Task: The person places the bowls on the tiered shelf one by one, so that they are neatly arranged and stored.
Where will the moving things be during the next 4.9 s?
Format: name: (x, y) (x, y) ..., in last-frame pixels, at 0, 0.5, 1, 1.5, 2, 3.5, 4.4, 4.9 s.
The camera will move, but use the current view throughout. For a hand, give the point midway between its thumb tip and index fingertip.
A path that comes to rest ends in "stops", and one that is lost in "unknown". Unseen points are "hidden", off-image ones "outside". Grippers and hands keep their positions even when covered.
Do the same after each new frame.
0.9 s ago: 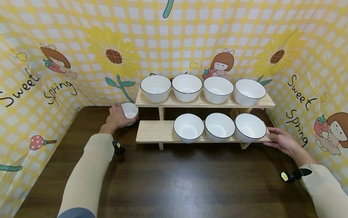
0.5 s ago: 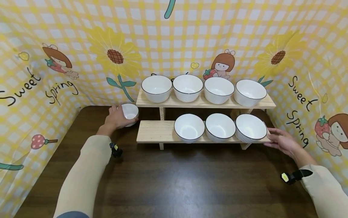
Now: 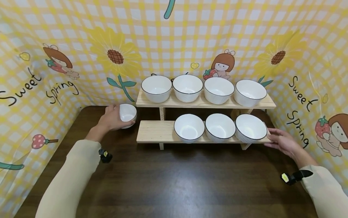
white bowl with black rim: (127, 115) (124, 117) (123, 120) (127, 124) (137, 126) (159, 128) stops
left hand: (122, 112) (119, 115) (119, 118) (124, 122) (133, 124) (155, 126) (156, 125) (144, 122)

